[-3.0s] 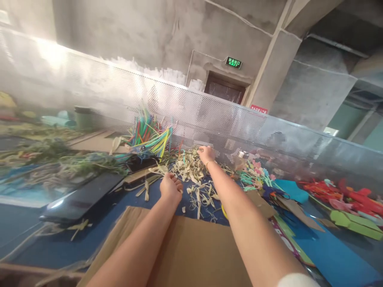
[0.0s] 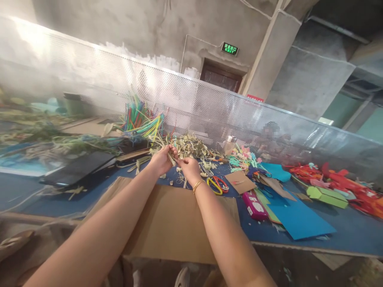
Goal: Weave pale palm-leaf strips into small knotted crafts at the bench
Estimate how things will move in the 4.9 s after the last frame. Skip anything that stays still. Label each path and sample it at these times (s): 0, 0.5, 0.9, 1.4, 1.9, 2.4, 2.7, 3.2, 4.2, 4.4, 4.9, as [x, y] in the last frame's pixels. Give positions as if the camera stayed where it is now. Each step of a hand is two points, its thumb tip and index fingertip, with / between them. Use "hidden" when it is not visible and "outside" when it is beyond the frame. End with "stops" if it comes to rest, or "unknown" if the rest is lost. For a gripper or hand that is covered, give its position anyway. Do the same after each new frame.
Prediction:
bundle of pale palm-leaf strips: [169, 155] [169, 156] [169, 154] [166, 162] [199, 152] [195, 154] [198, 154] [193, 150] [169, 140] [162, 137] [163, 138]
left hand: [169, 146]/[171, 147] [167, 145]/[168, 147] [170, 147]/[169, 149] [153, 145]/[148, 151] unknown
right hand: [177, 160]/[177, 165] [174, 163]/[174, 164] [173, 162]/[174, 169] [176, 169]/[180, 176] [205, 157]/[207, 164] [196, 157]/[197, 160] [209, 150]/[208, 153] [207, 140]/[203, 143] [188, 174]/[193, 174] [190, 175]/[191, 175] [200, 173]/[199, 172]

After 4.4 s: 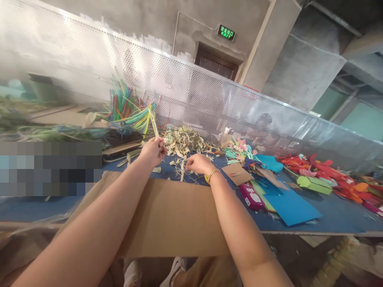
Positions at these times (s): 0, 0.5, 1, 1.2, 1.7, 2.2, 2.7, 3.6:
bundle of pale palm-leaf strips: [155, 128] [157, 129] [139, 129] [141, 129] [145, 126] [156, 124] [166, 122] [159, 125]
left hand: [161, 140]/[162, 140] [162, 141]/[160, 141] [151, 139]/[150, 141] [154, 141]/[152, 142] [156, 139]/[156, 140] unknown
right hand: [187, 169]/[188, 169] [198, 166]/[197, 166] [193, 157]/[193, 158] [194, 145]/[193, 147] [191, 151]/[193, 149] [199, 138]/[199, 138] [198, 140]/[197, 139] [200, 148]/[198, 149]

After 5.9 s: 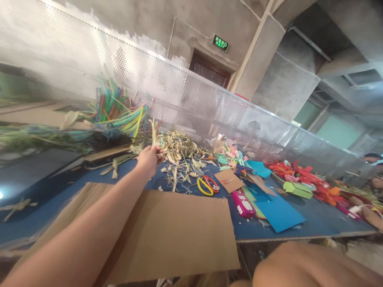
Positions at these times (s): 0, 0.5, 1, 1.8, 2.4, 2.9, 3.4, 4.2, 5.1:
bundle of pale palm-leaf strips: [154, 136] [154, 135] [140, 135] [139, 134] [139, 133] [140, 133] [142, 134] [144, 133] [147, 133]
left hand: [158, 150]/[158, 149] [157, 150]/[158, 149] [147, 148]/[151, 148] unknown

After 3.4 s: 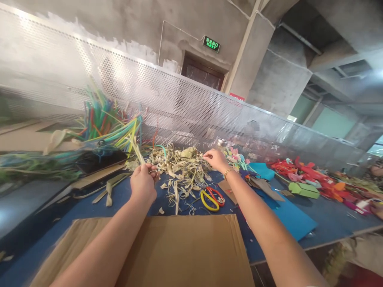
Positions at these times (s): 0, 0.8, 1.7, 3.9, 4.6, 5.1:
right hand: [204, 158]/[204, 159] [211, 150]/[210, 152] [202, 148]/[202, 151] [203, 166]/[201, 167] [206, 160]/[206, 161] [199, 156]/[200, 156]

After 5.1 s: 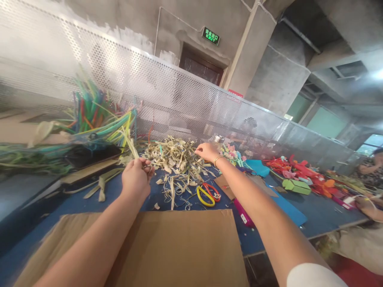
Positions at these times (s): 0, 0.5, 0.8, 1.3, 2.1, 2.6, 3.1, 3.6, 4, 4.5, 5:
bundle of pale palm-leaf strips: [131, 146] [131, 147] [131, 147] [127, 148] [120, 142] [119, 143] [124, 144] [116, 143] [137, 140] [168, 149] [173, 151]
heap of pale palm-leaf scraps: [175, 157] [174, 157] [176, 158] [177, 158] [185, 156] [185, 155] [187, 160] stops
thin pale palm-leaf strand: hidden hidden hidden hidden hidden hidden hidden hidden [175, 138] [181, 143] [173, 169]
left hand: [144, 162]/[144, 161] [141, 161]/[144, 161] [140, 161]/[143, 160] [140, 162]/[141, 161] [136, 157]/[137, 160] [133, 159]/[137, 160] [138, 157]/[139, 162] [132, 158]/[133, 161] [149, 157]/[149, 162] [170, 165]/[170, 169] [171, 167]/[170, 172]
right hand: [196, 152]/[197, 153] [182, 160]/[178, 160] [191, 156]/[187, 152] [189, 164]/[186, 164] [188, 146]/[186, 146] [173, 147]/[172, 147] [163, 139]/[161, 141] [172, 144]/[169, 141] [180, 149]/[180, 147] [186, 147]/[184, 148] [173, 172]/[171, 168]

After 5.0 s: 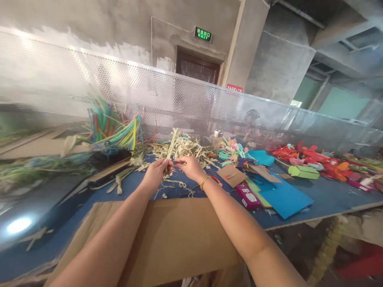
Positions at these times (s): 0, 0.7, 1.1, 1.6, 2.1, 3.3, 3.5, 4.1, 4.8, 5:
bundle of pale palm-leaf strips: [172, 147] [163, 145] [172, 150] [187, 154] [188, 153] [180, 154] [181, 154] [180, 151] [175, 157] [177, 156]
thin pale palm-leaf strand: [174, 163] [186, 155] [176, 164] [179, 167] [179, 166] [175, 165] [175, 164] [175, 164] hidden hidden
left hand: [171, 160]/[172, 165] [165, 159]/[166, 163] [174, 160]/[173, 165] [181, 167]/[182, 171] [178, 168]/[183, 171] [174, 171]/[174, 174] [177, 175]/[178, 180] [177, 165]/[175, 170] [170, 170]/[171, 177] [171, 174]/[173, 179]
right hand: [175, 165]/[172, 162] [192, 154]/[191, 157] [178, 163]/[178, 163] [180, 161]/[179, 162] [181, 160]/[180, 160] [179, 162]/[179, 163] [178, 161]/[178, 163] [177, 168]/[175, 164] [175, 171]/[174, 176] [174, 168]/[175, 171]

